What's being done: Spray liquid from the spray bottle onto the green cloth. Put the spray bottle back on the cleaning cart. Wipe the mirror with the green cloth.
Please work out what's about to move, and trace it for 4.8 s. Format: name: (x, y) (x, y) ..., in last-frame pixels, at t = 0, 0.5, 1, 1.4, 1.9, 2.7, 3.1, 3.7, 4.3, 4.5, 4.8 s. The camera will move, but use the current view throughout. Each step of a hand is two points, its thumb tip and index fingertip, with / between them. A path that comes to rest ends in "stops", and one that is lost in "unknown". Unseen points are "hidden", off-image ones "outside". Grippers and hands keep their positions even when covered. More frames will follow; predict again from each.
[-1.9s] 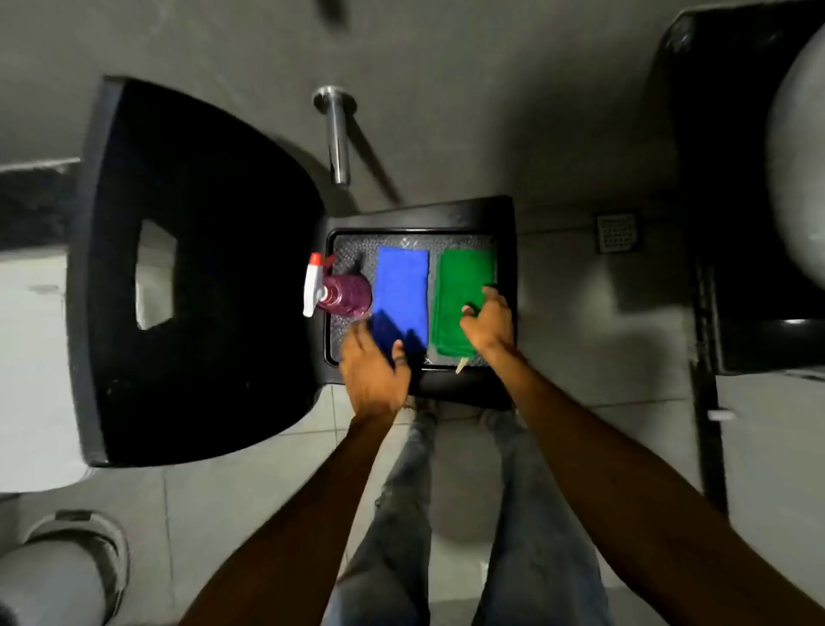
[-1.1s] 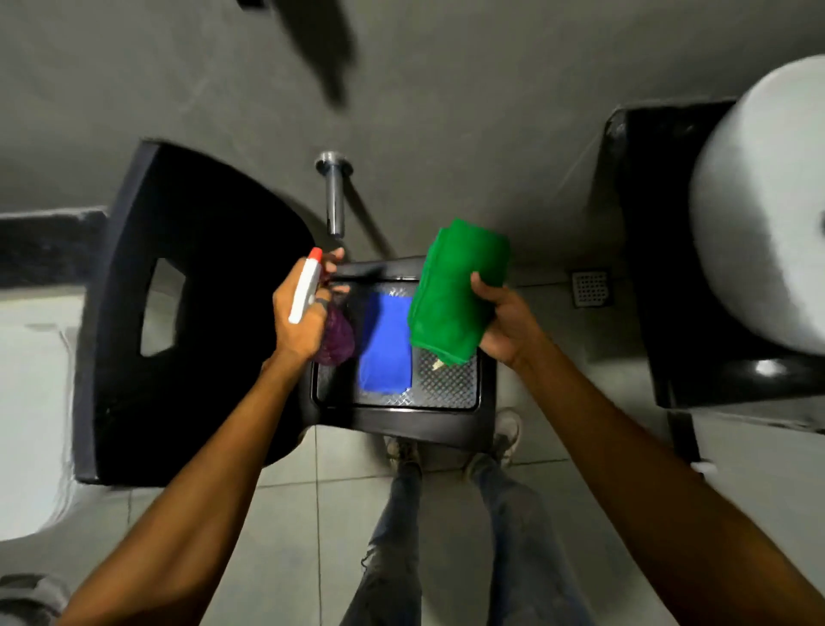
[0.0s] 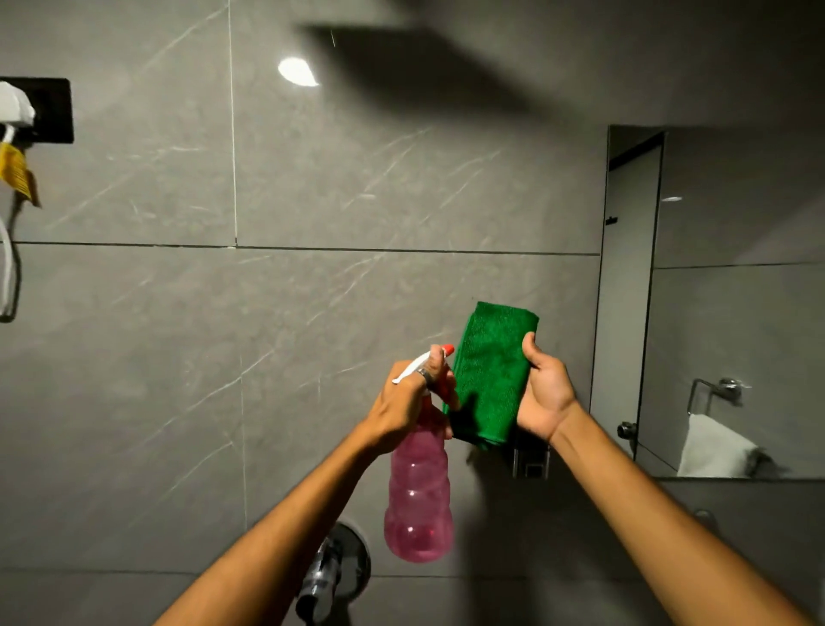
pink spray bottle: (419, 471) (408, 565) outside outside outside outside outside hidden hidden hidden hidden
green cloth: (492, 374) (506, 440) (521, 443) (527, 457) (488, 597) outside outside (741, 312) (670, 178) (653, 175) (643, 175)
left hand: (442, 345)/(462, 377) (417, 401)/(455, 435) (444, 473)/(471, 532) (429, 457)/(456, 491) outside outside outside (574, 314)/(566, 267) (571, 227)/(560, 187) (573, 228)/(562, 186) (583, 251)/(574, 209)
right hand: (526, 332)/(481, 343) (540, 384)/(487, 395) (553, 393)/(505, 398) (558, 407)/(512, 410) (518, 546)/(470, 553) outside outside (774, 278)/(745, 280) (648, 165)/(660, 129) (621, 158)/(628, 117) (618, 162)/(617, 125)

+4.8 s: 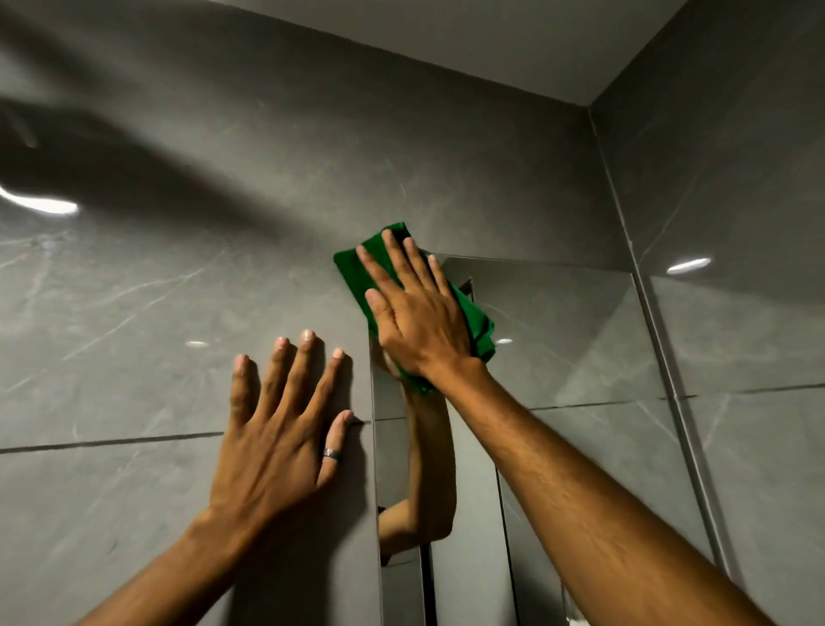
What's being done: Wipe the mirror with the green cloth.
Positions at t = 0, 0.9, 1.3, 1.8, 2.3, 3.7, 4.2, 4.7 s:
green cloth: (412, 307) (580, 349) (411, 407) (563, 447) (611, 538) outside outside hidden
left hand: (342, 419)/(328, 355) (351, 425)/(336, 354) (359, 449)/(330, 377) (353, 522)/(339, 435) (360, 521)/(347, 432) (349, 590)/(361, 493) outside/(372, 529) unknown
right hand: (377, 291)/(369, 246) (565, 314)/(579, 287) (368, 388)/(381, 336) (537, 418)/(543, 377) (589, 498)/(607, 459) outside outside unknown

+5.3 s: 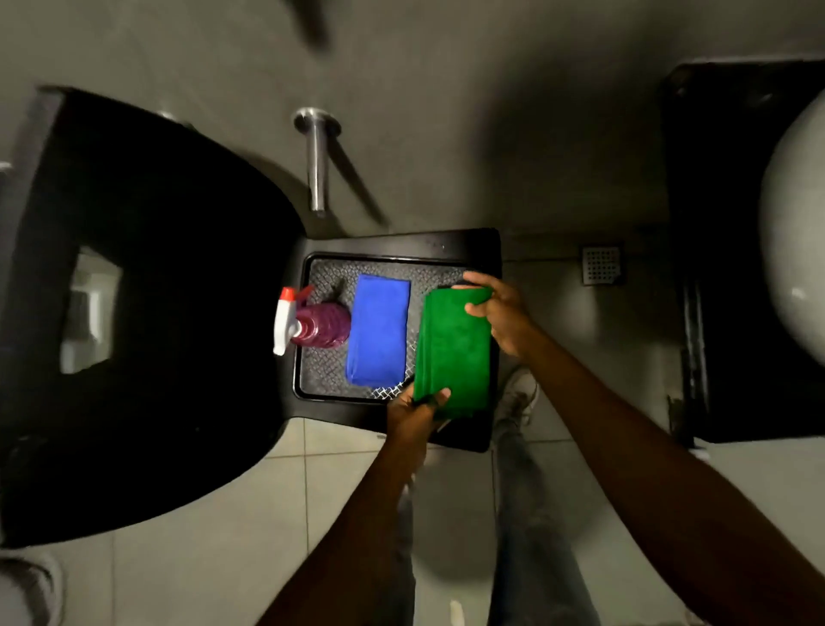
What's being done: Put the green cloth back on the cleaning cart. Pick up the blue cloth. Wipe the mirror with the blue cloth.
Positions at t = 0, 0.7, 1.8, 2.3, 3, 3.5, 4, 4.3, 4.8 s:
left hand: (448, 401)/(439, 388) (392, 357)/(380, 368) unknown
right hand: (470, 319)/(466, 286) (448, 340)/(447, 324) unknown

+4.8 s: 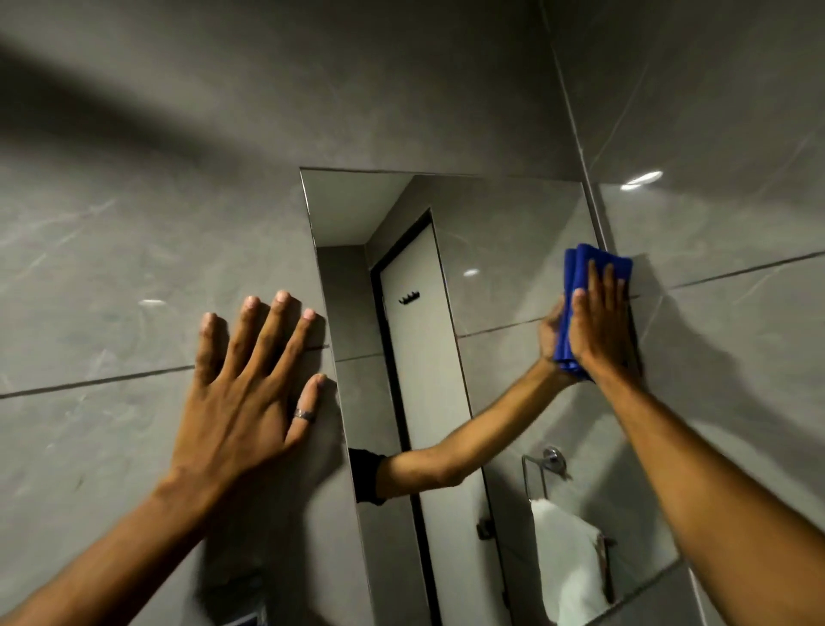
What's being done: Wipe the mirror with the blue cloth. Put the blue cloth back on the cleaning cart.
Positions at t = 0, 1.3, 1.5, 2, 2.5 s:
blue cloth: (597, 310) (524, 264) (392, 327) outside hidden
left hand: (316, 385)/(299, 313) (316, 381)/(292, 312) (307, 373)/(292, 310) outside unknown
right hand: (580, 295)/(596, 269) (513, 246)/(524, 218) (376, 312)/(379, 271) outside unknown

